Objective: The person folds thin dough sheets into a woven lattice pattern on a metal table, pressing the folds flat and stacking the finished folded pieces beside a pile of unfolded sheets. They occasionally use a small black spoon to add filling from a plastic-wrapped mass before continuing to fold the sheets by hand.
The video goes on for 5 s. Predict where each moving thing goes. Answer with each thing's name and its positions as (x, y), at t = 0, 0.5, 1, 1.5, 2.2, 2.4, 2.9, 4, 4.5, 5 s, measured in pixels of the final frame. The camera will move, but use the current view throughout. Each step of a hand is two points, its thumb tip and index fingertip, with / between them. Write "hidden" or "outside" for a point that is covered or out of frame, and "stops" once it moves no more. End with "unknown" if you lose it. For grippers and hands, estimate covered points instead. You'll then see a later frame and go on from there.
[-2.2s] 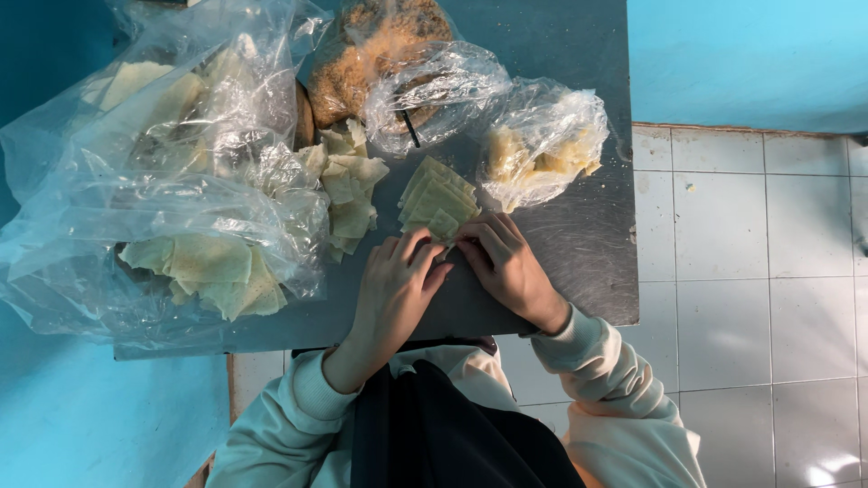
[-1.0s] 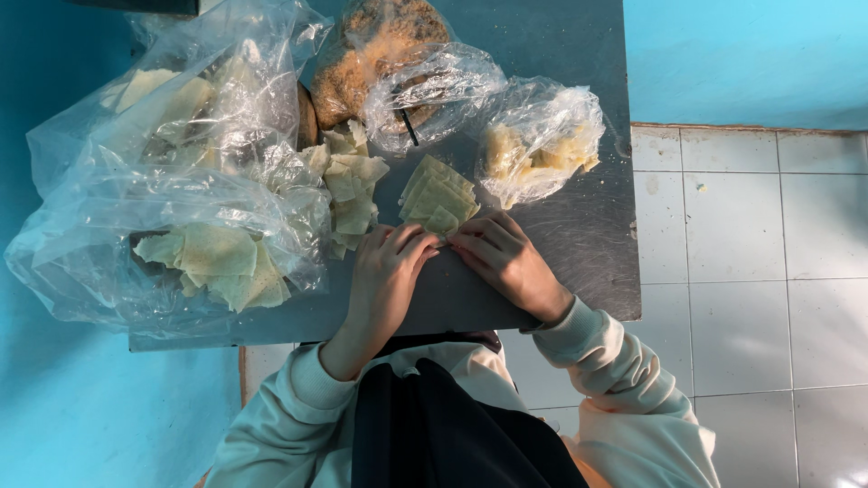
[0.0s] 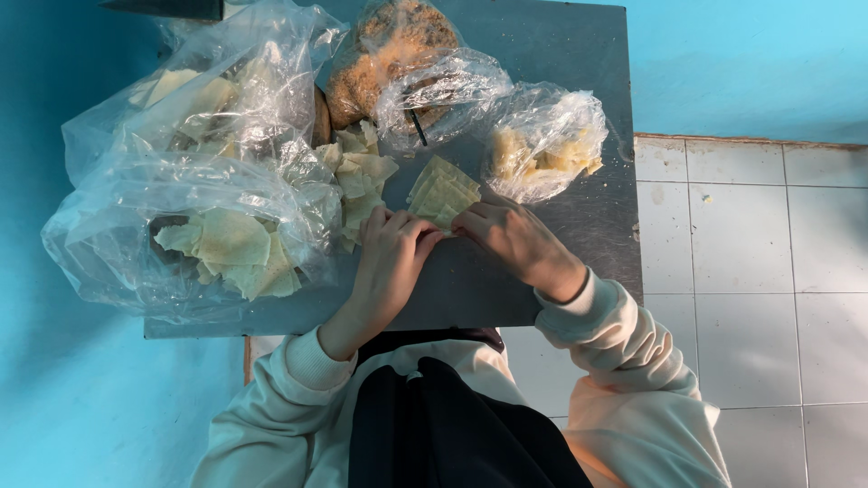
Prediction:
right hand: (479, 238)/(463, 218) (461, 237)/(460, 219) (468, 251)/(458, 232) (465, 245)/(460, 231) (462, 225)/(466, 222) (461, 226)/(467, 217) (460, 231)/(460, 220) (473, 233)/(461, 217) (467, 243)/(459, 229) (462, 241)/(458, 225)

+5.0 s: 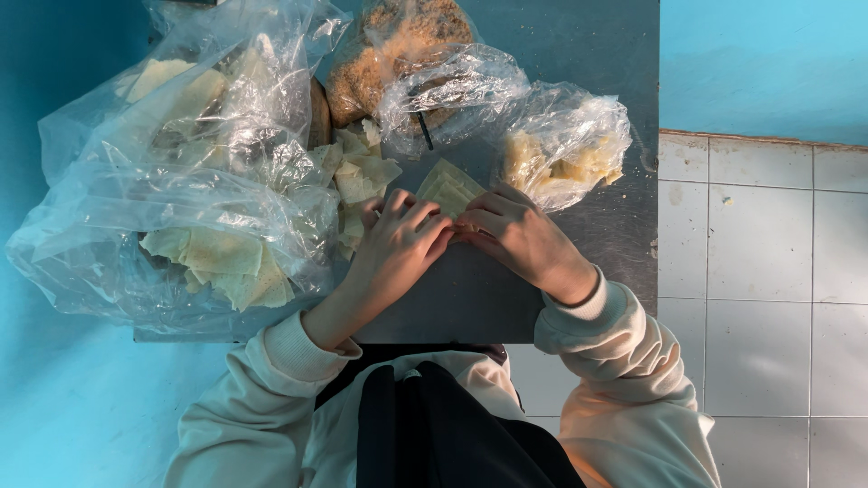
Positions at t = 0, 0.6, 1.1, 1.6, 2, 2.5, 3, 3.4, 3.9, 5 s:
small pale dough wrapper: (453, 222) (451, 216) (452, 214) (451, 209) (450, 206) (447, 204) (444, 201) (444, 200) (445, 193) (526, 371)
left hand: (448, 236)/(445, 227) (443, 229)/(441, 220) (445, 227)/(441, 216) (444, 221)/(439, 211) (442, 221)/(439, 211) (440, 217)/(438, 208) (436, 214)/(435, 204) (431, 217)/(439, 201) (433, 212)/(436, 192) (439, 197)/(452, 170)
right hand: (467, 242)/(464, 225) (469, 232)/(462, 214) (467, 230)/(462, 215) (462, 224)/(460, 210) (463, 220)/(458, 203) (467, 219)/(455, 201) (463, 217)/(455, 201) (462, 218)/(454, 200) (461, 213)/(453, 191) (539, 380)/(527, 361)

